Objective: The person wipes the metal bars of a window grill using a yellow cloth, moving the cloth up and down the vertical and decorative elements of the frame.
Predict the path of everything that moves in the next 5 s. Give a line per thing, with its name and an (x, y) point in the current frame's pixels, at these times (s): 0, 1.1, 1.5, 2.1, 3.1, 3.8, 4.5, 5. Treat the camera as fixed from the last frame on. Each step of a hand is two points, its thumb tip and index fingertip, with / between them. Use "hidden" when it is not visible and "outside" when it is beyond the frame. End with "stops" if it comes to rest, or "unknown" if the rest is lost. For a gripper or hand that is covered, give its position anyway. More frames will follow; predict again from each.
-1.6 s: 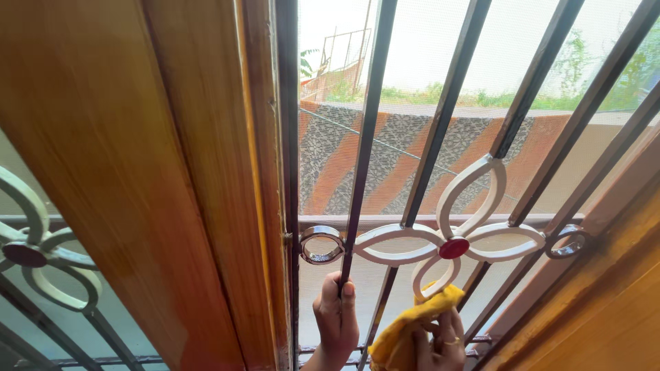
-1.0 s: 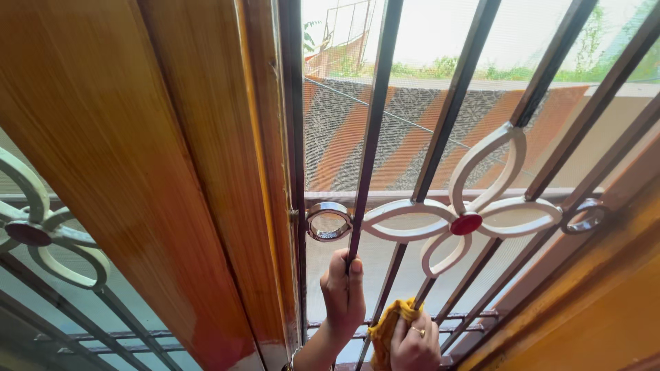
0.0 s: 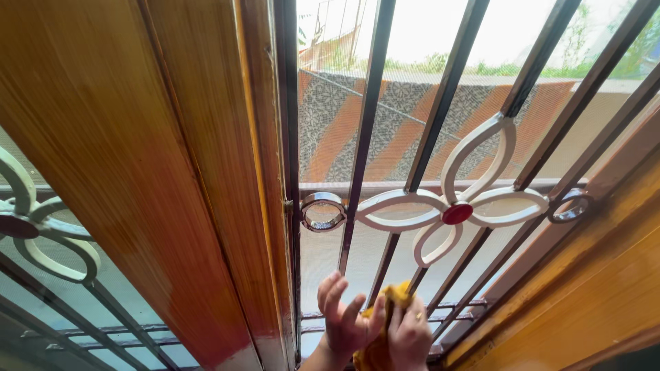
yellow cloth: (384, 328) (400, 308) (396, 316) (399, 304) (453, 281) (418, 314) (421, 303) (426, 305)
left hand: (380, 297)/(357, 289) (384, 283)/(380, 266) (384, 281)/(386, 266) stops
right hand: (399, 299)/(413, 291) (417, 282)/(422, 275) (412, 289)/(417, 284) (417, 280)/(424, 278) (484, 257)/(499, 245) (436, 293)/(444, 285) (454, 261)/(458, 257) (461, 257)/(469, 260)

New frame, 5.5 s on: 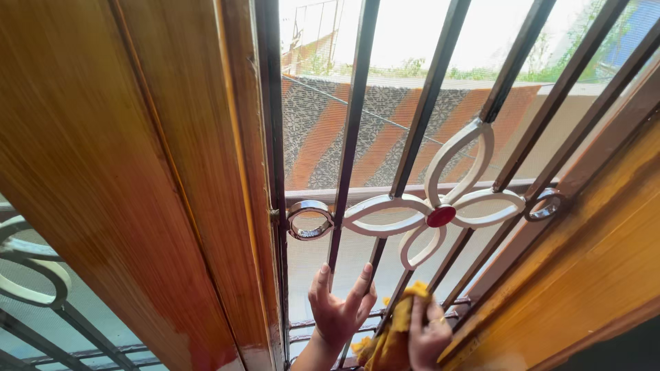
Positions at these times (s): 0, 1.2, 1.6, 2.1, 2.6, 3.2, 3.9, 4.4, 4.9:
yellow cloth: (398, 330) (416, 319) (483, 285) (437, 309) (460, 291) (427, 312) (427, 313) (437, 300) (443, 344)
left hand: (368, 283)/(368, 270) (410, 290)/(418, 270) (410, 290)/(417, 272) (408, 291)/(411, 278) stops
right hand: (419, 297)/(426, 288) (442, 312)/(441, 301) (526, 262)/(527, 260) (464, 273)/(468, 273) (496, 237)/(502, 247) (441, 292)/(452, 287) (444, 293)/(453, 288) (461, 272)/(466, 273) (479, 335)/(485, 326)

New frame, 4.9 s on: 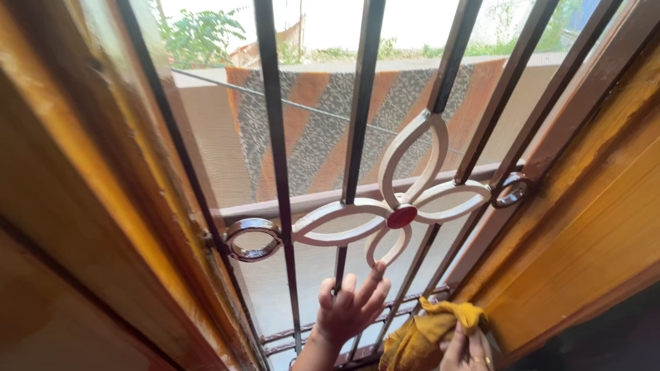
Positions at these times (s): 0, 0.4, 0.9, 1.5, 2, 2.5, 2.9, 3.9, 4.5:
yellow cloth: (423, 335) (403, 330) (400, 335) (413, 343) (405, 339) (404, 343) (401, 347) (404, 350) (371, 345)
left hand: (381, 290)/(381, 279) (379, 288)/(382, 276) (379, 293)/(386, 275) (326, 351)/(328, 334) (321, 355)/(324, 327) (318, 355)/(319, 320) (320, 358)/(321, 319) stops
right hand: (458, 322)/(464, 311) (440, 304)/(431, 287) (410, 301)/(433, 283) (443, 315)/(455, 305) (428, 307)/(433, 287) (427, 312)/(433, 291) (424, 309)/(430, 290) (424, 310)/(438, 290) (389, 317)/(399, 293)

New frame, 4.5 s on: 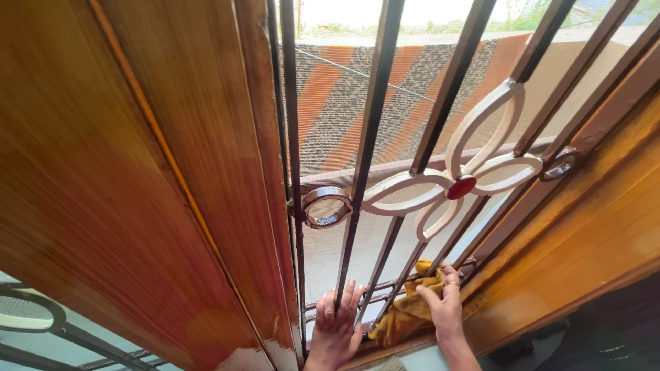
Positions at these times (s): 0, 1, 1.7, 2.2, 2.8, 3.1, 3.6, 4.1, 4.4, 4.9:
yellow cloth: (407, 309) (404, 324) (386, 332) (380, 331) (376, 330) (402, 316) (363, 318) (362, 323) (360, 318) (348, 323)
left hand: (360, 324)/(358, 286) (354, 322)/(356, 286) (338, 334)/(339, 307) (342, 329)/(337, 306) (346, 327)/(335, 305) (344, 331)/(337, 309) (343, 343)/(340, 328) (339, 351)/(336, 322) (337, 349)/(333, 326) (337, 345)/(332, 317)
right hand: (424, 284)/(433, 262) (428, 289)/(435, 266) (411, 302)/(424, 278) (391, 297)/(398, 273) (397, 302)/(398, 274) (403, 321)/(415, 306) (364, 299)/(362, 275) (367, 306)/(375, 279) (371, 304)/(375, 279) (351, 324)/(358, 297)

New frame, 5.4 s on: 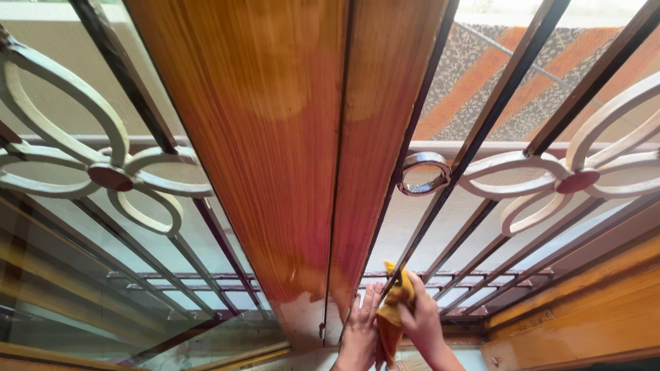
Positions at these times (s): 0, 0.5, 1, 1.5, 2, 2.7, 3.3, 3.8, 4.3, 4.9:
yellow cloth: (393, 309) (389, 311) (397, 315) (380, 295) (395, 333) (384, 316) (385, 311) (428, 328) (403, 336) (407, 333)
left hand: (382, 329)/(378, 297) (373, 321)/(379, 292) (379, 330)/(380, 310) (373, 346)/(368, 320) (371, 342)/(373, 315) (367, 319)/(368, 291) (381, 331)/(378, 302) (395, 330)/(387, 304) (381, 323)/(389, 287) (384, 316)/(391, 285)
right hand: (402, 299)/(406, 269) (399, 296)/(400, 271) (405, 311)/(410, 284) (368, 310)/(368, 281) (407, 330)/(400, 307) (395, 306)/(394, 284) (390, 305)/(395, 282) (447, 323)/(459, 309) (415, 302)/(427, 283) (428, 312)/(426, 287)

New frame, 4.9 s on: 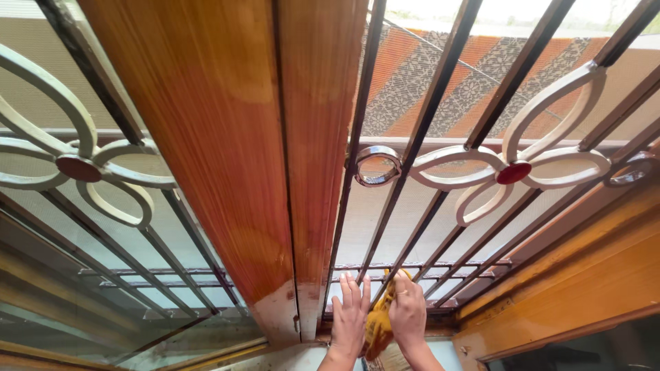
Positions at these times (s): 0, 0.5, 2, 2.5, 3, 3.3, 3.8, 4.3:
yellow cloth: (379, 319) (434, 322) (413, 311) (422, 299) (465, 314) (426, 320) (439, 314) (431, 313)
left hand: (358, 304)/(363, 274) (360, 310)/(367, 274) (363, 307)/(368, 276) (358, 308)/(365, 276) (362, 308)/(368, 275) (359, 309)/(368, 275) (413, 324)/(420, 296) (402, 320)/(410, 281)
right hand: (399, 298)/(397, 275) (451, 297)/(460, 287) (421, 286)/(430, 273) (436, 295)/(435, 270) (477, 296)/(488, 288) (446, 285)/(453, 270) (446, 282)/(451, 274) (441, 281)/(447, 272)

